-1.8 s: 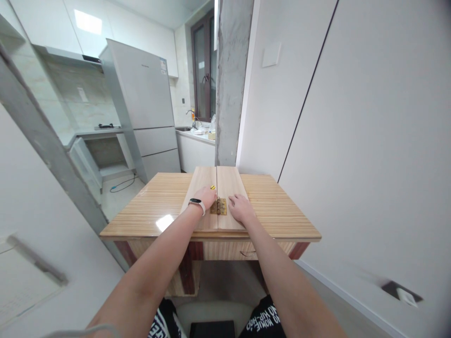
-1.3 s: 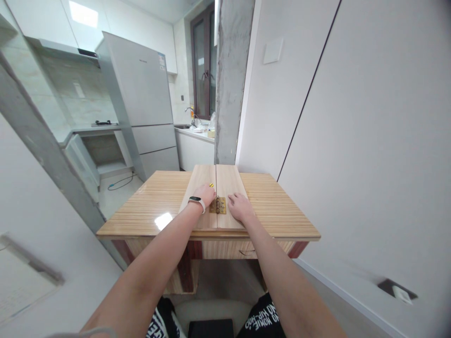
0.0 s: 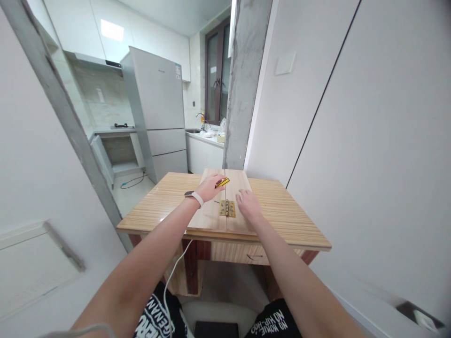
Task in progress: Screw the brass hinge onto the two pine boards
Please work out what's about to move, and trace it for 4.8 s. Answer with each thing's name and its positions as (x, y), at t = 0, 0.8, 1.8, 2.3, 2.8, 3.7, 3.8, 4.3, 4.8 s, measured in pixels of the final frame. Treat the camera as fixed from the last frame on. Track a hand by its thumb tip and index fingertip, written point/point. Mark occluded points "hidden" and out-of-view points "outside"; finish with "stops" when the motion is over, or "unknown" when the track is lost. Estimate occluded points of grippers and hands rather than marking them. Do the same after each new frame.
yellow and black screwdriver: (218, 185) (241, 187) (235, 191) stops
left hand: (224, 188)/(227, 180) (227, 218)/(218, 198) (226, 217)/(213, 197) stops
right hand: (238, 194)/(239, 192) (241, 179)/(244, 180) (233, 181)/(238, 183) (234, 181)/(238, 183) (231, 182)/(239, 183) (229, 190)/(238, 188) (230, 191)/(239, 189) (231, 190)/(232, 186) (230, 187)/(234, 184)

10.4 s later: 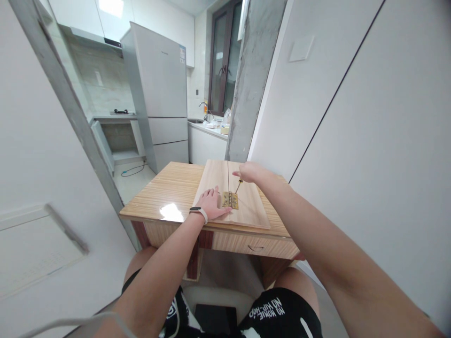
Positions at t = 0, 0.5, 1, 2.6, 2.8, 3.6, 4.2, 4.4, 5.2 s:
right hand: (233, 175)/(241, 173) (235, 178)/(239, 174) (239, 181)/(238, 175) (235, 172)/(246, 177) (240, 176)/(243, 174) (243, 182)/(241, 177) (241, 179)/(246, 178) (243, 183)/(244, 177) (239, 181)/(245, 178)

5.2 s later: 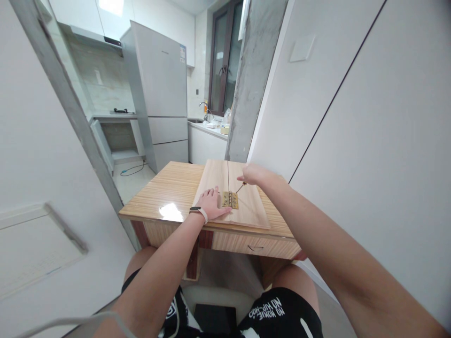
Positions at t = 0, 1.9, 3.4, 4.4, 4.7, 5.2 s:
yellow and black screwdriver: (244, 183) hidden (223, 183) (235, 175) (234, 180) (231, 180)

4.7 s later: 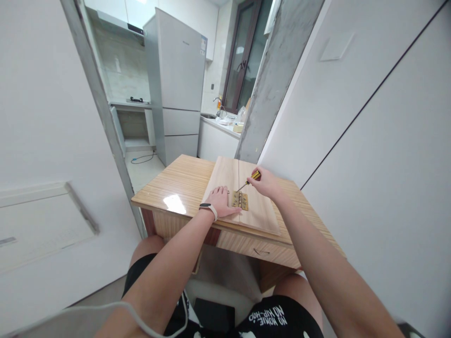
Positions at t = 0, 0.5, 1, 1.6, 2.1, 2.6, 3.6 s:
yellow and black screwdriver: (249, 181) (246, 182) (243, 180) stops
right hand: (249, 179)/(253, 177) (246, 178)/(250, 177) (243, 174)/(246, 173) (240, 175)/(245, 177) (236, 178)/(240, 176) (239, 178)/(243, 175) (242, 179)/(240, 173)

